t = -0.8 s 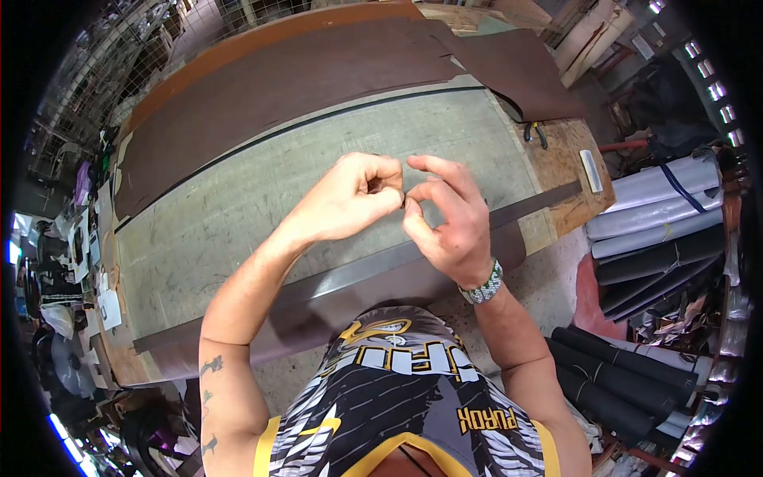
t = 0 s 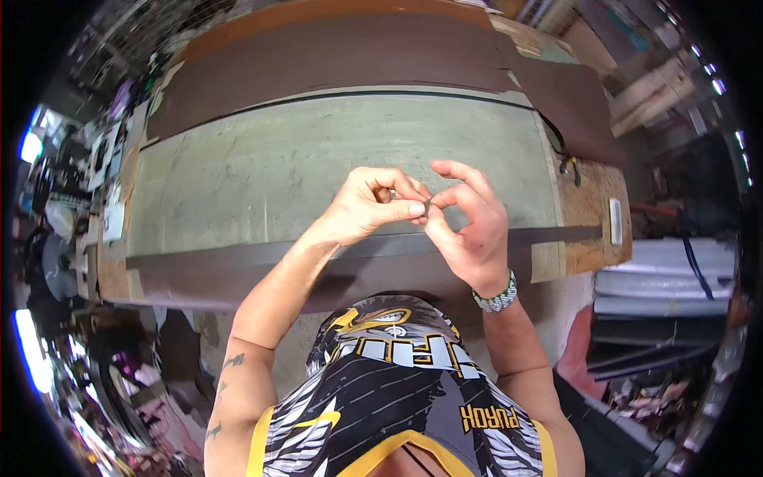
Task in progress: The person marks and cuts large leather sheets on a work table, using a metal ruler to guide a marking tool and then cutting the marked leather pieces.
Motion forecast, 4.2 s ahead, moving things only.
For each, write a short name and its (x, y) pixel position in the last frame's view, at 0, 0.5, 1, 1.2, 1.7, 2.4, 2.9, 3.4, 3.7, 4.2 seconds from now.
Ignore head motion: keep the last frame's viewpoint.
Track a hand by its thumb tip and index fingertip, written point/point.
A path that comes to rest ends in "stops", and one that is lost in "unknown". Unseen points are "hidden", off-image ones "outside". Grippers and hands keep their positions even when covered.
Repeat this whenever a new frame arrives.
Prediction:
small dark leather loop: (427, 209) (368, 275) (229, 418) (213, 462) outside outside outside outside outside (114, 470)
left hand: (418, 208)/(417, 205) (356, 275)/(353, 270) (243, 433)/(225, 427) (222, 468)/(210, 468) outside outside outside outside outside (115, 471)/(115, 472)
right hand: (434, 212)/(440, 206) (381, 273)/(374, 268) (231, 415)/(226, 410) (211, 458)/(212, 458) outside outside outside outside outside (113, 468)/(113, 468)

